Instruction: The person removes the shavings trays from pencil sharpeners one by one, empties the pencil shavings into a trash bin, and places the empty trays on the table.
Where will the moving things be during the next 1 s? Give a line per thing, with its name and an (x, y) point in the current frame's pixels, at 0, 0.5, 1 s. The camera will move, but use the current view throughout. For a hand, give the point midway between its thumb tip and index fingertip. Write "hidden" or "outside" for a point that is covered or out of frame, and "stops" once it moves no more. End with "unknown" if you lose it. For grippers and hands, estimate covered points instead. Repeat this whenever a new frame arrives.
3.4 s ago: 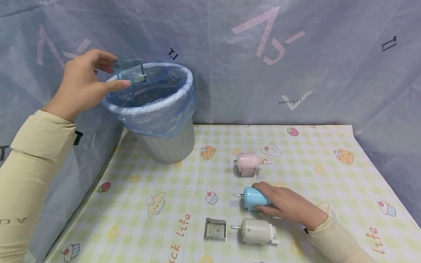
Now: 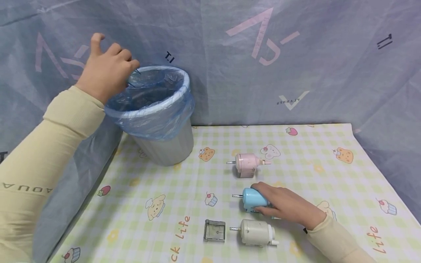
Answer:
left hand: (127, 70) (136, 75) (137, 75)

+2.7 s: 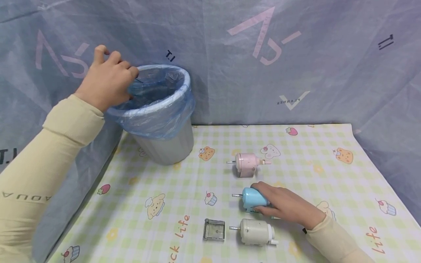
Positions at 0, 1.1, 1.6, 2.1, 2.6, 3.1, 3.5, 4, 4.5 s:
transparent blue shavings tray: (137, 85) (134, 93) (136, 89) (133, 87) (136, 87) (143, 91) (146, 94) (156, 102) (171, 117)
left hand: (130, 86) (130, 90) (130, 84) (126, 85) (129, 86) (135, 90) (140, 94) (150, 104) (165, 120)

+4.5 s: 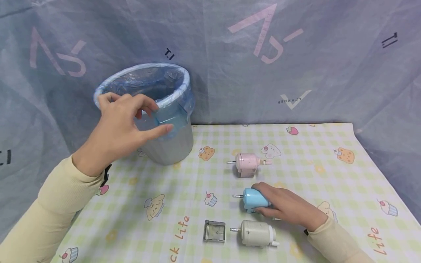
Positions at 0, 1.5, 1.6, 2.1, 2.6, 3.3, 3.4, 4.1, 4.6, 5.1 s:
transparent blue shavings tray: (170, 117) (206, 171) (208, 172) (211, 181) (215, 191) (218, 194) (219, 194) (219, 200) stops
left hand: (164, 121) (202, 175) (203, 177) (207, 186) (211, 194) (215, 196) (215, 198) (215, 204) stops

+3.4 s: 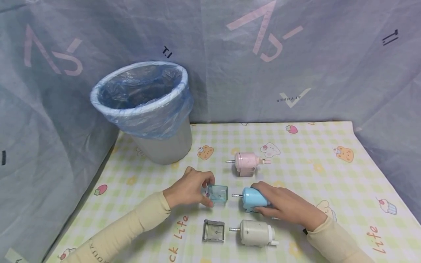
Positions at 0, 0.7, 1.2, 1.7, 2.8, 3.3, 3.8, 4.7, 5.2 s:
transparent blue shavings tray: (218, 194) (218, 200) stops
left hand: (214, 197) (215, 203) (214, 206) (214, 207) (215, 207) (217, 185) (223, 170) (227, 168) (228, 170)

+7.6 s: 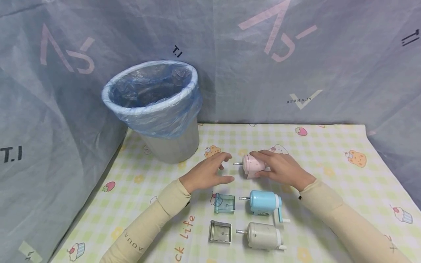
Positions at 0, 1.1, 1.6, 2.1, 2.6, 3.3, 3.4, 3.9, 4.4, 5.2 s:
left hand: (234, 168) (237, 170) (239, 167) (243, 169) (246, 167) (252, 167) (252, 167) (253, 170) (249, 169) (248, 168)

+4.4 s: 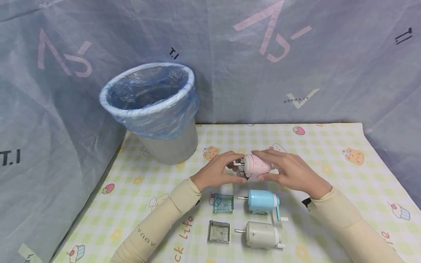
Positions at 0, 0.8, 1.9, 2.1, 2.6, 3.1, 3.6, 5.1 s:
transparent pinkish-gray shavings tray: (241, 169) (240, 170) (241, 172) (241, 171) (237, 170) (234, 169) (228, 170) (225, 169)
left hand: (247, 169) (246, 168) (243, 169) (242, 169) (237, 170) (234, 172) (228, 171) (224, 171)

